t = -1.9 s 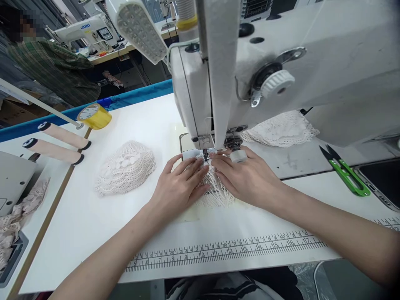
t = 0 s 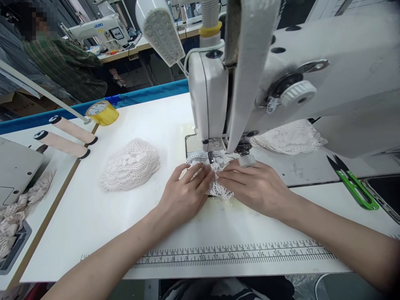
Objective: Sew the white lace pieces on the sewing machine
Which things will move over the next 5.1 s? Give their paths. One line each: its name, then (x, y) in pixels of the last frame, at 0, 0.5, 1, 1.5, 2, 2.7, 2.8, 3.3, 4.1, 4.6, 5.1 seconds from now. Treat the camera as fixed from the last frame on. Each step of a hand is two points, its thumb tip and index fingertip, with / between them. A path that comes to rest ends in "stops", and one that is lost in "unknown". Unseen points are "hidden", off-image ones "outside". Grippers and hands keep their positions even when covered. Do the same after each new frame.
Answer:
white lace piece: (216, 173) (213, 169) (209, 164) (206, 161) (202, 154) (199, 150) (198, 148) (192, 160) (220, 211) (225, 216) (224, 216)
left hand: (207, 186)/(217, 173) (206, 182)/(214, 172) (209, 186)/(214, 176) (213, 189)/(213, 175) (212, 183)/(211, 167) (212, 180)/(211, 163) (212, 179)/(211, 162) (214, 196)/(210, 185) (203, 182)/(208, 181) (217, 191)/(208, 185) (206, 186)/(207, 188)
right hand: (230, 175)/(219, 182) (229, 172)/(216, 174) (225, 175)/(215, 176) (221, 176)/(217, 175) (221, 173)/(215, 168) (230, 168)/(216, 165) (230, 167)/(217, 165) (231, 176)/(210, 174) (219, 184)/(214, 174) (215, 184)/(213, 186) (220, 185)/(214, 184)

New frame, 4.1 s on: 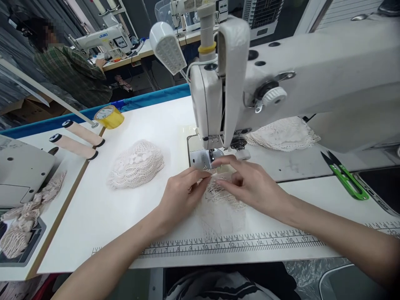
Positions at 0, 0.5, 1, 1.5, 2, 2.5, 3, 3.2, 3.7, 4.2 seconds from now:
white lace piece: (221, 203) (226, 206) (225, 206) (227, 211) (230, 213) (248, 233) (246, 208) (243, 206) (239, 193) (239, 191)
left hand: (205, 177)/(210, 176) (218, 185)/(210, 179) (208, 180)/(209, 181) (207, 181)/(210, 185) (208, 181)/(216, 176) (225, 203)/(223, 208) (220, 191)/(224, 181) (218, 189)/(223, 177) (215, 181)/(219, 169) (217, 181)/(219, 169)
right hand: (221, 179)/(216, 170) (216, 178)/(215, 180) (221, 179)/(216, 178) (225, 182)/(216, 180) (230, 193)/(223, 200) (227, 194)/(230, 200) (224, 166)/(220, 168) (230, 169)/(220, 169) (222, 164)/(222, 158) (224, 163)/(222, 156)

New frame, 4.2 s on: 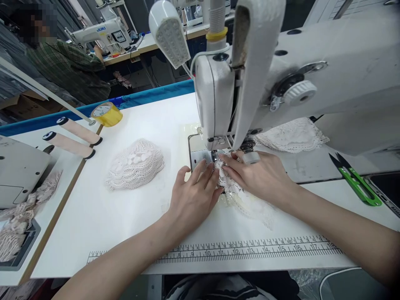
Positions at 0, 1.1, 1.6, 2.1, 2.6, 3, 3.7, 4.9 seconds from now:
white lace piece: (242, 195) (234, 178) (228, 173) (225, 160) (225, 163) (225, 162) (224, 161) (223, 159)
left hand: (220, 184)/(222, 171) (216, 179)/(220, 166) (213, 160)/(215, 165) (216, 162)/(217, 166) (216, 182)/(222, 176) (216, 181)/(221, 174) (216, 181)/(219, 175) (215, 173)/(216, 165)
right hand: (227, 165)/(224, 157) (228, 181)/(224, 171) (225, 171)/(225, 162) (224, 162)/(227, 162) (230, 173)/(224, 175) (231, 170)/(222, 174) (224, 175)/(218, 170) (224, 170)/(220, 160)

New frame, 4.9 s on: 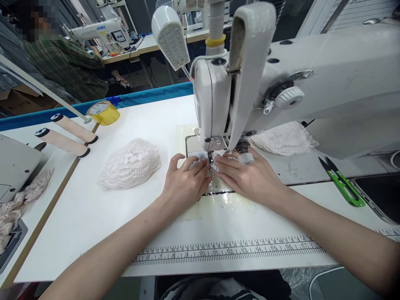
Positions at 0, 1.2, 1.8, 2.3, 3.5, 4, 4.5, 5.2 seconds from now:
white lace piece: (219, 160) (204, 167) (193, 159) (193, 160) (200, 165) (193, 162) (192, 161) (190, 158)
left hand: (210, 173)/(212, 165) (194, 170)/(203, 159) (215, 185)/(215, 170) (215, 185)/(217, 170) (210, 169)/(212, 168) (208, 183)/(215, 171) (209, 179)/(215, 169) (207, 179)/(213, 170)
right hand: (220, 171)/(216, 161) (236, 169)/(219, 174) (236, 168)/(220, 171) (233, 171)/(218, 171) (220, 166)/(218, 169) (219, 178)/(216, 178) (219, 178)/(214, 174) (219, 175)/(215, 171)

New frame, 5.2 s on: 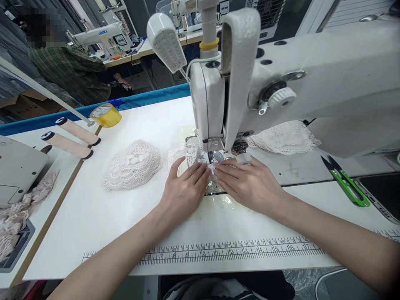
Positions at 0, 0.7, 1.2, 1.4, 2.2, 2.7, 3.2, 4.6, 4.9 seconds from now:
white lace piece: (190, 158) (190, 152) (187, 146) (184, 148) (116, 174) (130, 162) stops
white lace piece: (286, 137) (286, 137) (286, 137) (286, 137) (286, 137) (286, 137) (274, 138) (203, 220) (204, 213)
left hand: (207, 179)/(213, 171) (212, 182)/(214, 169) (202, 170)/(204, 158) (188, 163)/(191, 164) (97, 156)/(105, 163) (115, 147)/(121, 141) (203, 198)/(204, 192) (208, 201)/(205, 201) (207, 188)/(198, 189)
right hand: (219, 176)/(215, 171) (219, 171)/(214, 167) (222, 169)/(219, 165) (222, 171)/(215, 164) (127, 158)/(135, 164) (157, 151)/(156, 150) (275, 153)/(269, 148) (215, 204)/(208, 186) (209, 187)/(211, 188)

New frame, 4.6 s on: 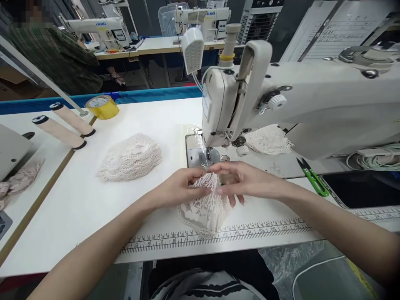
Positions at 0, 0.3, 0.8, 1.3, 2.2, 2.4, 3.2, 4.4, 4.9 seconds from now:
white lace piece: (205, 204) (204, 199) (209, 196) (209, 198) (210, 199) (210, 199) (211, 203) (218, 187) (215, 182)
left hand: (210, 188)/(206, 189) (207, 178)/(199, 179) (199, 176)/(197, 186) (201, 178)/(197, 188) (206, 180)/(216, 177) (203, 180)/(214, 173) (206, 183)/(214, 182) (212, 184)/(218, 173) (216, 182)/(216, 167)
right hand: (216, 190)/(209, 176) (210, 177)/(211, 178) (220, 177)/(214, 176) (221, 180)/(215, 180) (222, 187)/(220, 189) (222, 191)/(220, 190) (224, 191)/(221, 193) (243, 161)/(240, 165) (229, 168)/(219, 162)

